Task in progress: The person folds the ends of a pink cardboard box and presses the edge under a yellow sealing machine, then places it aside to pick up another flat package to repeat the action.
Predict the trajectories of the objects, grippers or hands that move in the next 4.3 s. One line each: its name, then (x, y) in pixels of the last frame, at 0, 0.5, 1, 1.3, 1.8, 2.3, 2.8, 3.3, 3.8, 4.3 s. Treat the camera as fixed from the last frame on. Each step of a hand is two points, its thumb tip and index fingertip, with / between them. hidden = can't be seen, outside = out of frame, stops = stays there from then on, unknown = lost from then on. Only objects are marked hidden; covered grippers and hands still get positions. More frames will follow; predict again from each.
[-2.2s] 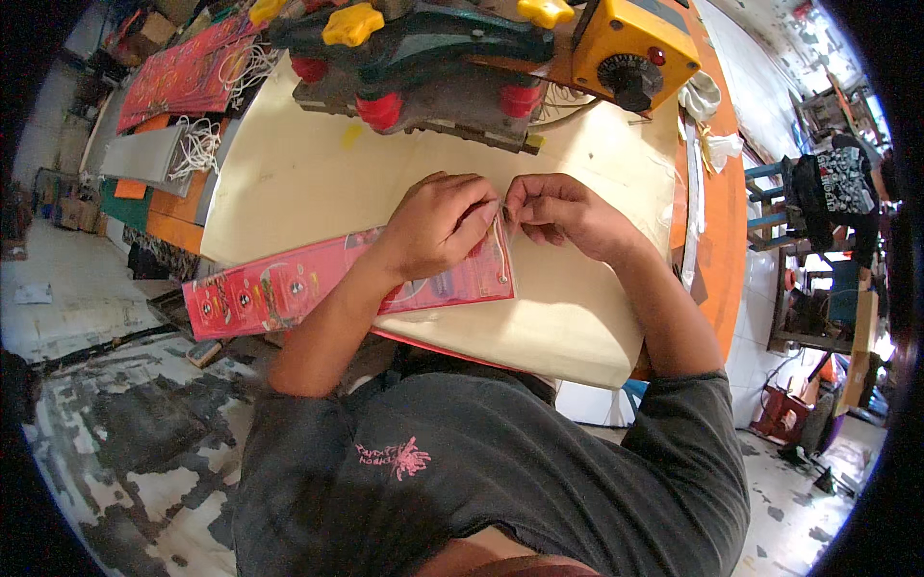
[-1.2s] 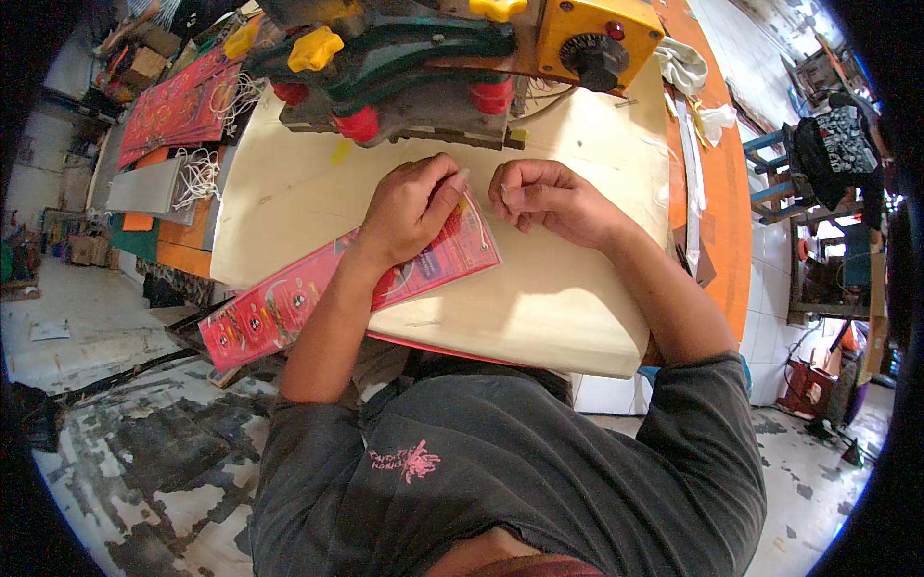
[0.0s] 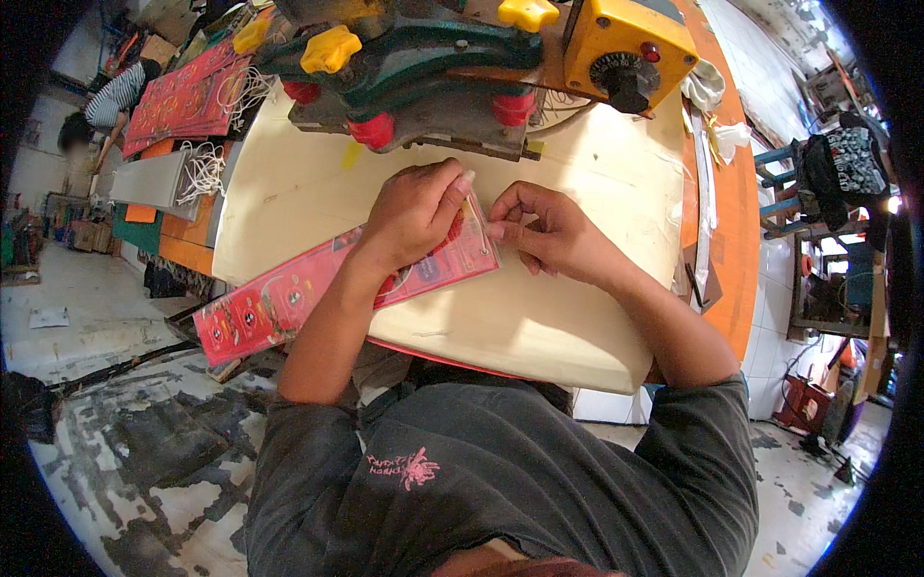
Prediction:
long pink printed package in clear sleeve: (333, 274) (334, 275) (337, 282) (336, 279) (342, 273) (330, 283) (133, 247) (157, 109) (175, 96) (175, 96)
left hand: (469, 185)/(459, 181) (474, 186)/(460, 192) (485, 209)/(485, 191) (500, 221)/(493, 185) (483, 352)/(477, 330) (378, 308)/(386, 290) (186, 270)/(172, 248) (133, 120)/(139, 132) (179, 179)/(167, 176) (173, 163)/(167, 154)
right hand: (494, 229)/(502, 229) (506, 238)/(505, 241) (495, 245)/(505, 254) (507, 233)/(514, 244) (526, 209)/(527, 221) (510, 247)/(519, 253) (499, 263)/(514, 267) stops

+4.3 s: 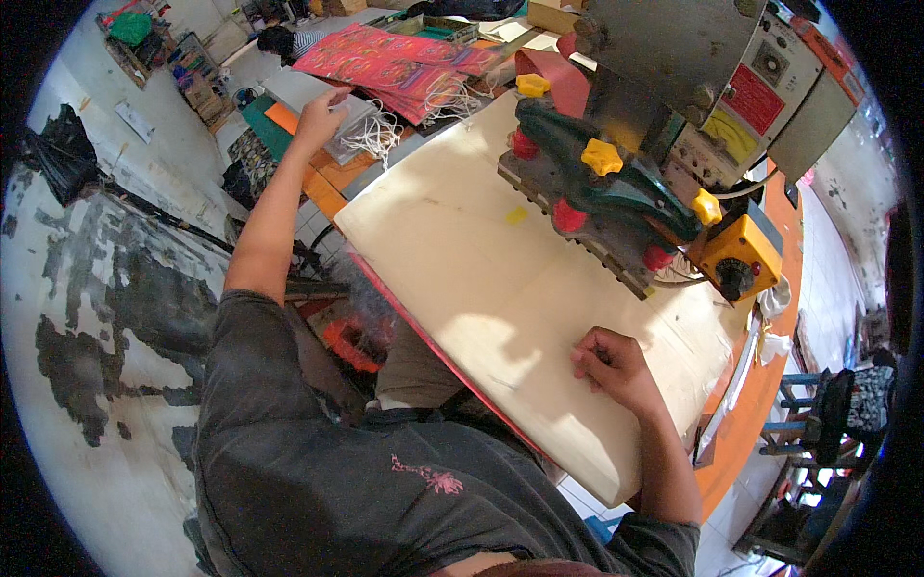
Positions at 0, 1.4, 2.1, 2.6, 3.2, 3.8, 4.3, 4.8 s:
long pink printed package with grey back: (300, 89) (300, 89) (300, 89) (300, 89) (310, 94) (307, 89) (306, 114) (287, 204)
left hand: (352, 104)/(349, 92) (454, 93)/(452, 75) (351, 112)/(358, 92) (337, 136)/(352, 108) (338, 128)/(345, 105) (336, 118)/(340, 104) (404, 165)/(389, 161) (465, 253)/(457, 242)

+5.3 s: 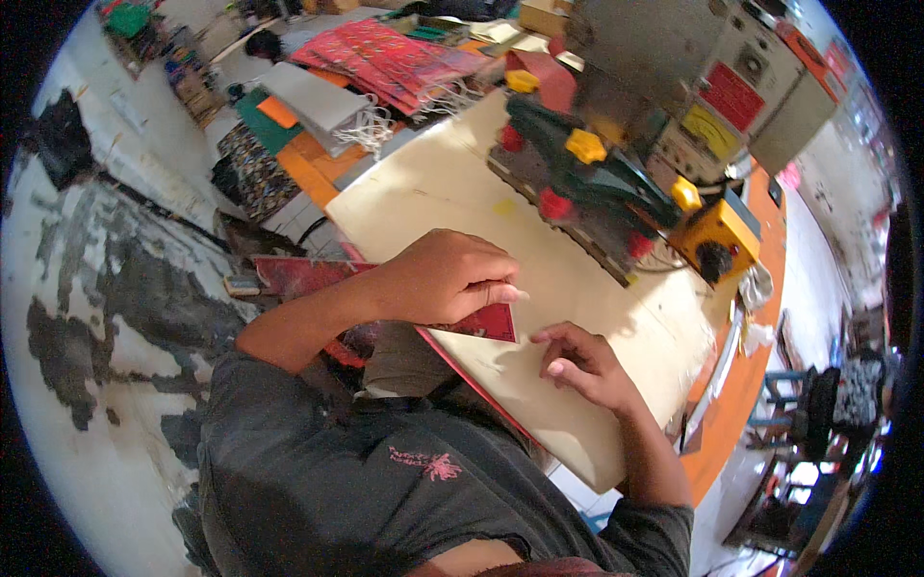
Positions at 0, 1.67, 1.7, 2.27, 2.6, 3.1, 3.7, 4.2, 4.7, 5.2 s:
long pink printed package with grey back: (354, 277) (457, 324) stops
left hand: (514, 298)/(499, 284) (530, 264)/(541, 239) (532, 261)/(542, 236) (540, 257)/(548, 235) (543, 253)/(547, 234) (546, 256)/(551, 235) (546, 256)/(550, 237) (547, 254)/(550, 237) (546, 250)/(545, 241) (531, 278)/(538, 267)
right hand: (549, 365)/(542, 346) (569, 332)/(572, 318) (568, 333)/(570, 321) (566, 340)/(569, 336) stops

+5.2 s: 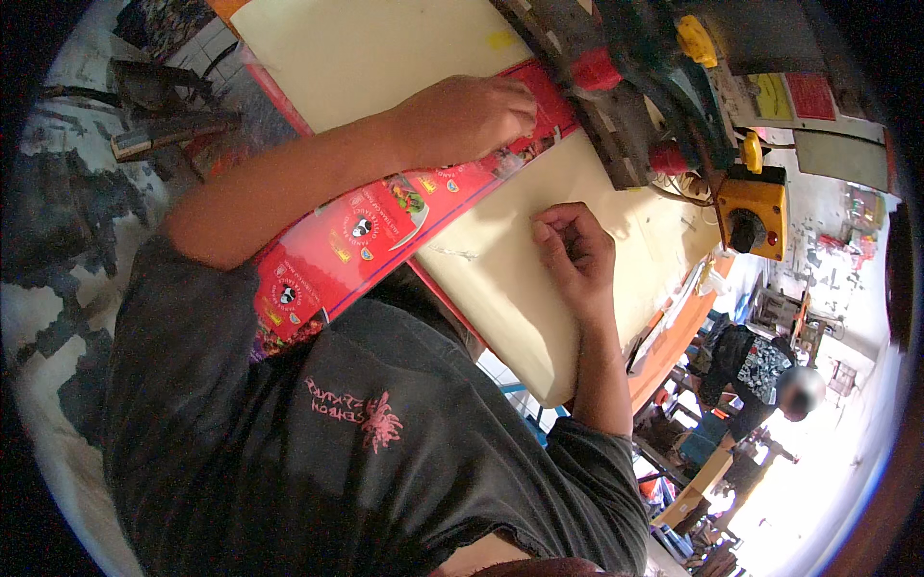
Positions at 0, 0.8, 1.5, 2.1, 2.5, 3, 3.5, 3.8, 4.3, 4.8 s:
left hand: (511, 137)/(522, 126) (481, 158)/(505, 135) (485, 157)/(501, 138) (484, 157)/(506, 136) (483, 159)/(498, 141) (485, 156)/(504, 138) (487, 157)/(511, 132) unknown

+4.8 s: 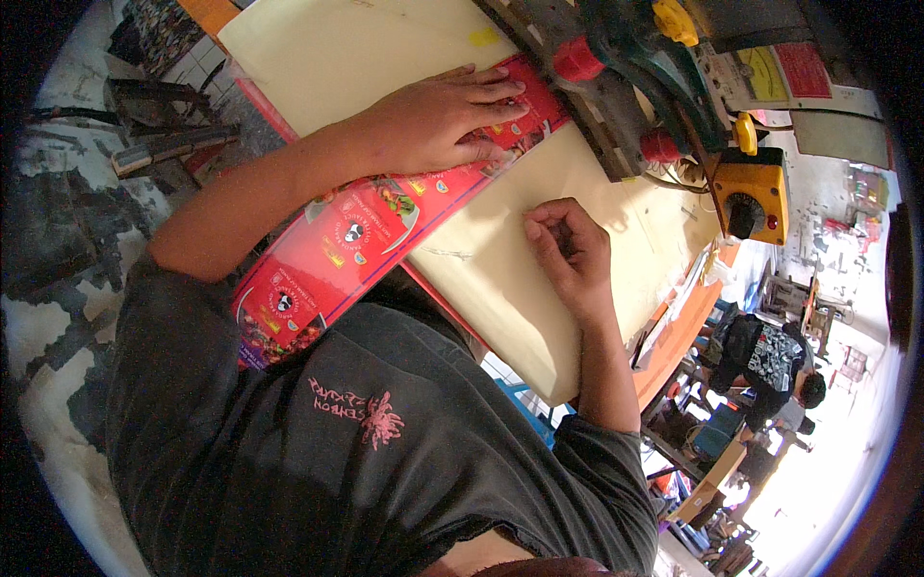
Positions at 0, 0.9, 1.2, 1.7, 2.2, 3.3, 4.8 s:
long pink printed package with grey back: (390, 202) (389, 202) (390, 213) (397, 242) (369, 218) (343, 199) (362, 182)
left hand: (494, 155)/(519, 109) (500, 148)/(535, 97) (495, 170)/(541, 114) (528, 209)/(552, 152) (495, 208)/(546, 168) (503, 214)/(557, 179) (462, 165)/(528, 112)
right hand: (532, 227)/(536, 221) (530, 229)/(532, 220) (556, 222)/(560, 213) (594, 199)/(614, 188) (588, 200)/(581, 202) (580, 201)/(572, 200) (590, 202)/(586, 206)

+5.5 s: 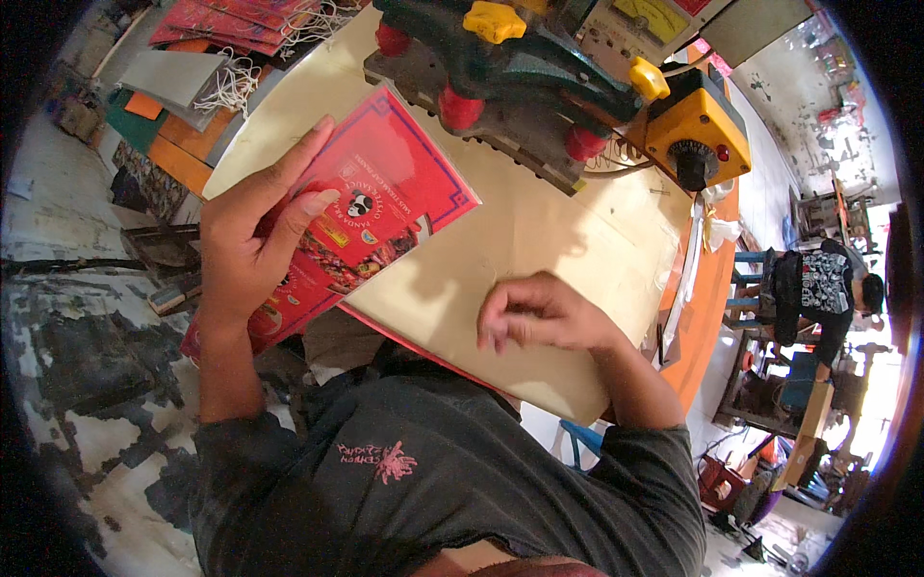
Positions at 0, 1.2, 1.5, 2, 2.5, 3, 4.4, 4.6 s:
long pink printed package with grey back: (282, 281) (256, 288) (262, 289) (239, 278) (230, 252) (266, 229) (262, 231) (307, 259)
left hand: (328, 192)/(327, 122) (364, 292)/(404, 267) (377, 316)/(423, 297) (388, 347)/(422, 336) (378, 330)/(368, 328) (405, 346)/(391, 342) (240, 162)/(233, 114) (298, 205)/(297, 149)
right hand: (499, 322)/(496, 329) (476, 317)/(465, 253) (507, 345)/(503, 291) (492, 324)/(489, 311) (449, 314)/(435, 295) (307, 243)/(310, 241) (363, 219)/(350, 190) (427, 205)/(442, 147)

